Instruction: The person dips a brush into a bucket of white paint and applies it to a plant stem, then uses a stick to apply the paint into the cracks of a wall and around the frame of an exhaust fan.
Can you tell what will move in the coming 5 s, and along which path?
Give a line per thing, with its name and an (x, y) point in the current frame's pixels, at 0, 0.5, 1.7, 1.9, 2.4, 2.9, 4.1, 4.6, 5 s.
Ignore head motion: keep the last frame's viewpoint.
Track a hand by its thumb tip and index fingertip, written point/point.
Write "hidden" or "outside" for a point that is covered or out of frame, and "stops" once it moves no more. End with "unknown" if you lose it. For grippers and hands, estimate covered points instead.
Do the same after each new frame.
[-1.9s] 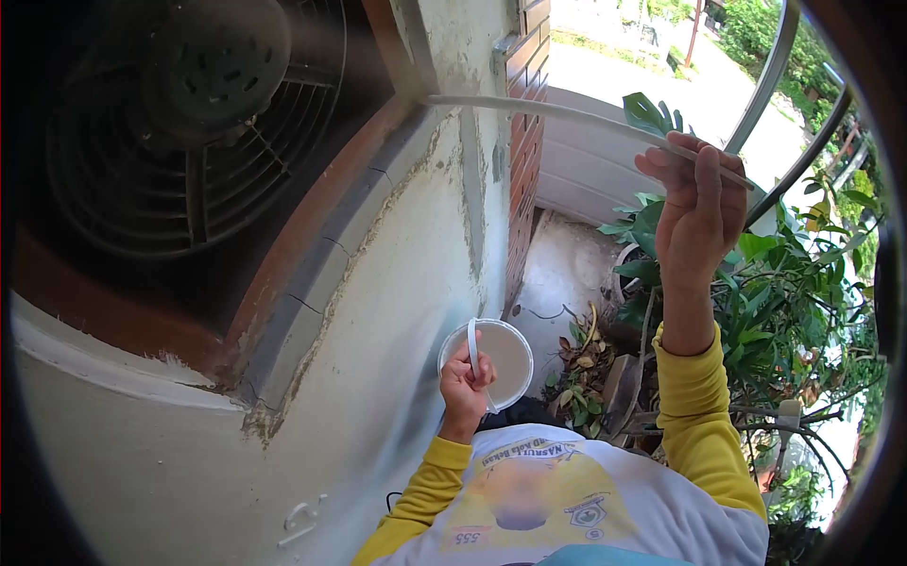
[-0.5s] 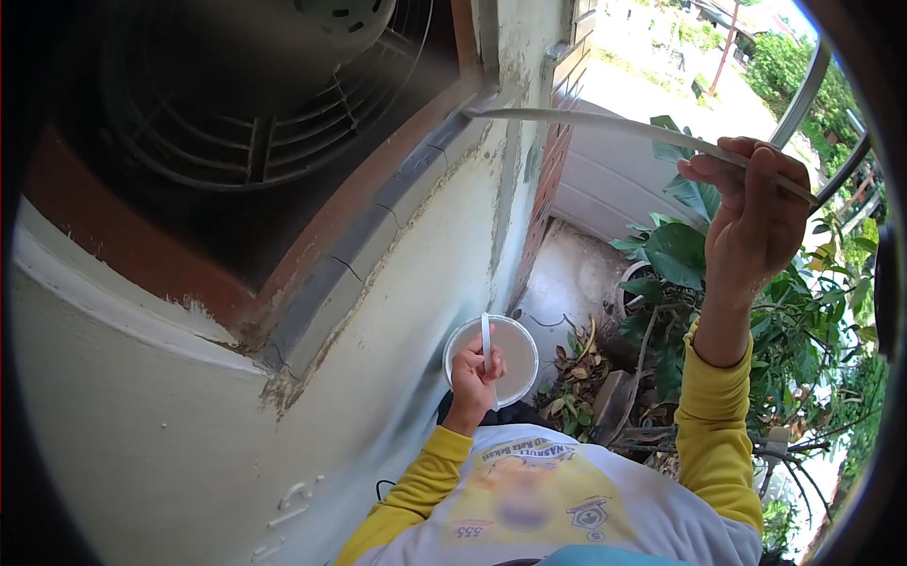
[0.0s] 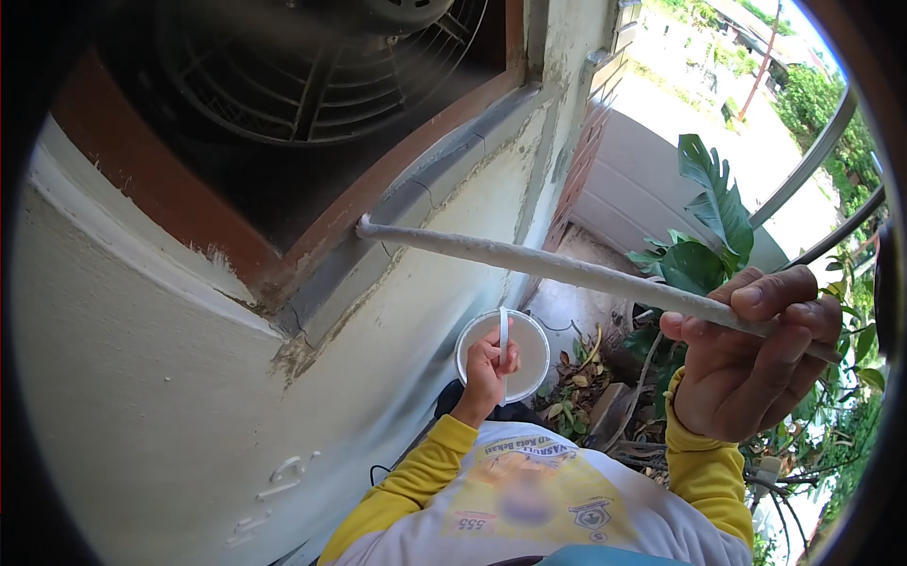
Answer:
long thin white paintbrush: (598, 277) (654, 160) (525, 242) (489, 290) (525, 281) (581, 239) (691, 152) (663, 189) (661, 173)
right hand: (802, 332)/(801, 289) (805, 214)/(792, 180) (784, 252)/(768, 208) (771, 274)/(751, 231) (746, 308)/(762, 284) (769, 324)/(777, 312) (741, 211)/(765, 224) (691, 244)/(718, 267) (700, 239)/(732, 264)

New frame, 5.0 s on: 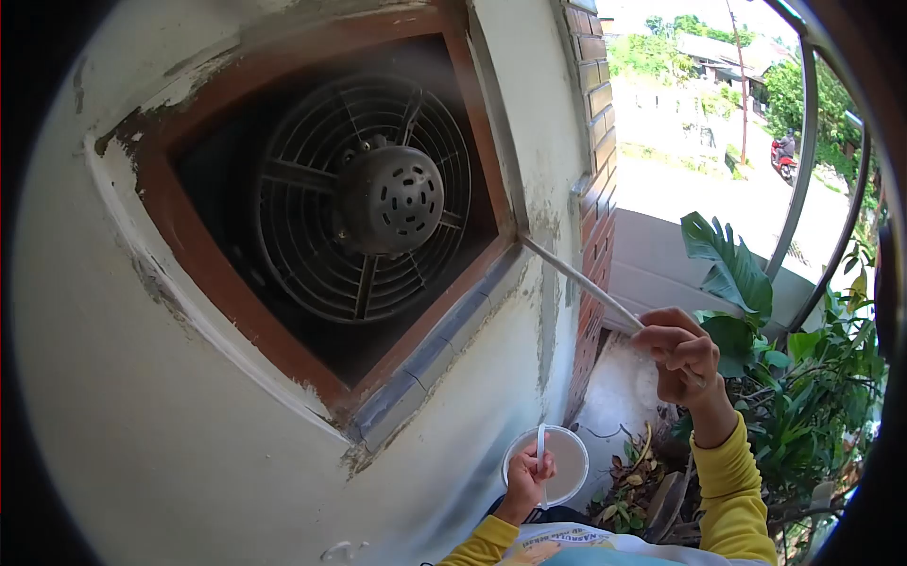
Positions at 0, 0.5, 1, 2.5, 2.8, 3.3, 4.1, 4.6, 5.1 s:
small white paint bucket: (546, 466) (545, 464) (545, 454) (545, 458) (535, 457) (526, 477) stops
long thin white paintbrush: (609, 301) (627, 304) (682, 417) (595, 452) (641, 436) (522, 412) (498, 425) (510, 425) (528, 402)
left hand: (532, 458)/(551, 435) (527, 456)/(548, 431) (523, 447)/(544, 429) (531, 448)/(547, 435) (524, 450)/(539, 437) (525, 464)/(539, 450) (528, 465)/(539, 462) (528, 464)/(542, 452) (532, 460)/(546, 447)
right hand: (654, 340)/(675, 353) (676, 348)/(697, 351) (742, 433)/(752, 418) (651, 445)/(655, 447) (712, 435)/(713, 434) (685, 376)/(667, 378) (646, 387)/(635, 395) (649, 390)/(651, 391) (676, 379)/(667, 376)

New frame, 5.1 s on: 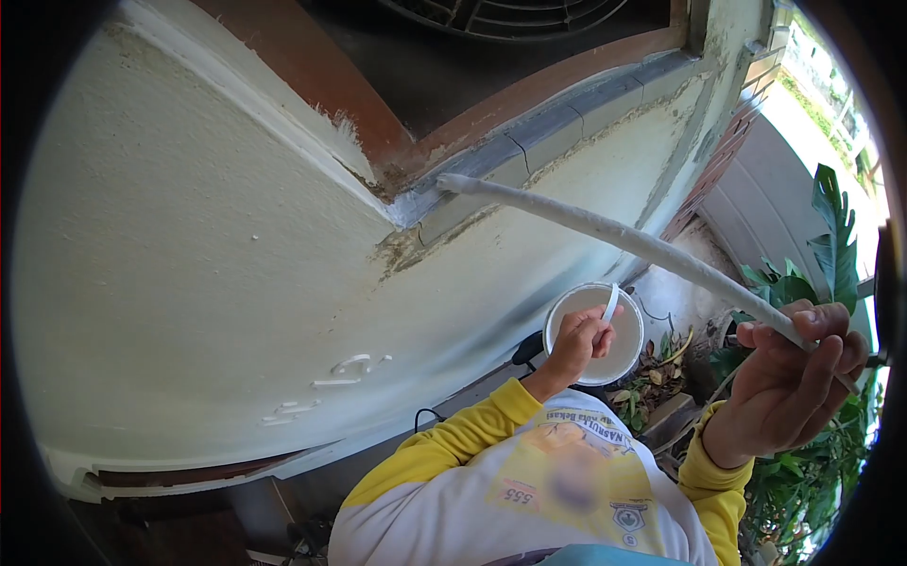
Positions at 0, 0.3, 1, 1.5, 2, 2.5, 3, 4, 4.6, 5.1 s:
long thin white paintbrush: (659, 252) (626, 282) (636, 292) (707, 259) (769, 249) (832, 168) (834, 179) (827, 204) (799, 201) (800, 207)
right hand: (836, 351)/(830, 337) (837, 371)/(825, 356) (837, 401)/(837, 374) (858, 377)/(864, 375) (866, 370)/(870, 373) unknown

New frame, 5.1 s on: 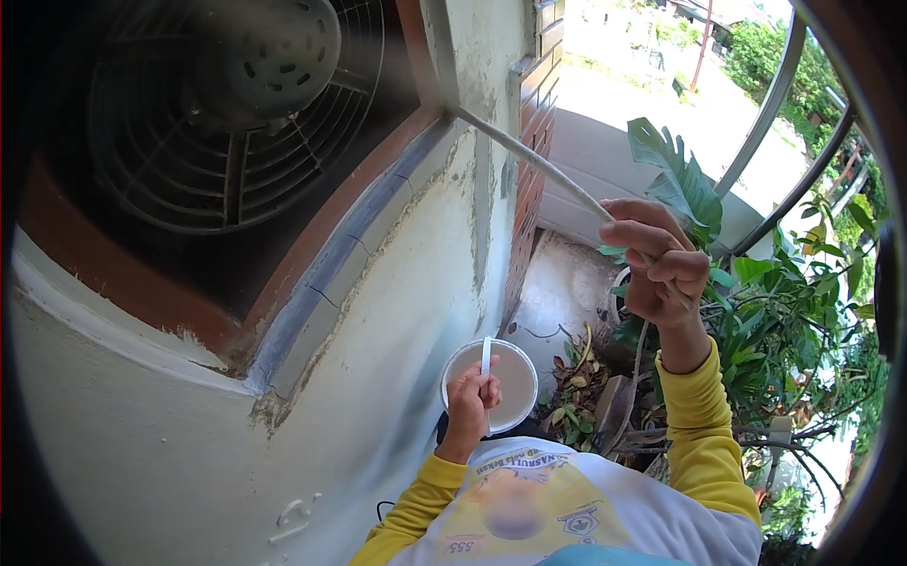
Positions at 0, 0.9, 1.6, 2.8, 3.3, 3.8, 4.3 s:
long thin white paintbrush: (581, 195) (601, 174) (601, 159) (610, 174) (591, 204) (599, 183) (538, 315)
right hand: (627, 243)/(660, 264) (664, 212)/(695, 221) (647, 181)/(673, 190) (647, 196)/(681, 208) (632, 238)/(668, 253) (647, 219)/(684, 231) (681, 364)/(717, 354)

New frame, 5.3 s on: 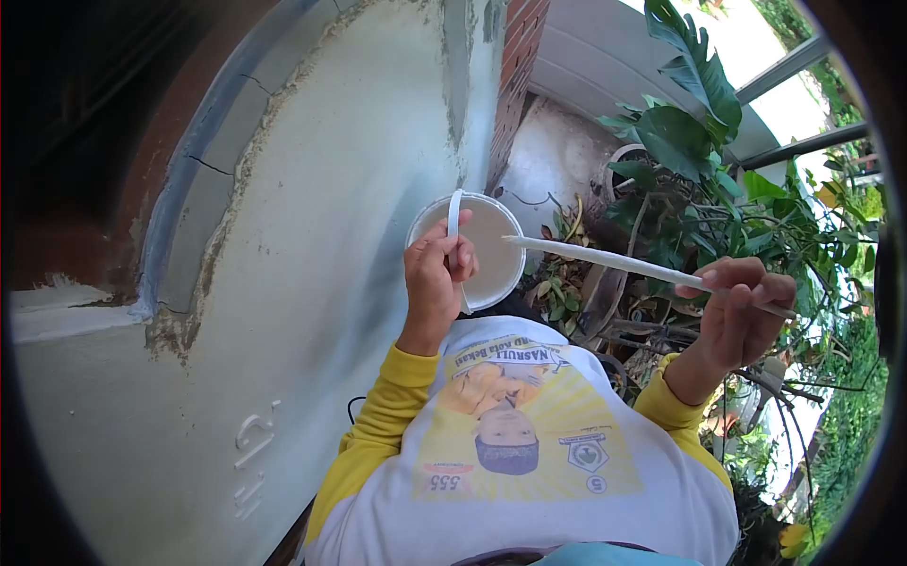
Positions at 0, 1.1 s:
long thin white paintbrush: (652, 269) (532, 234)
right hand: (743, 292)/(756, 287) (611, 235)/(615, 238)

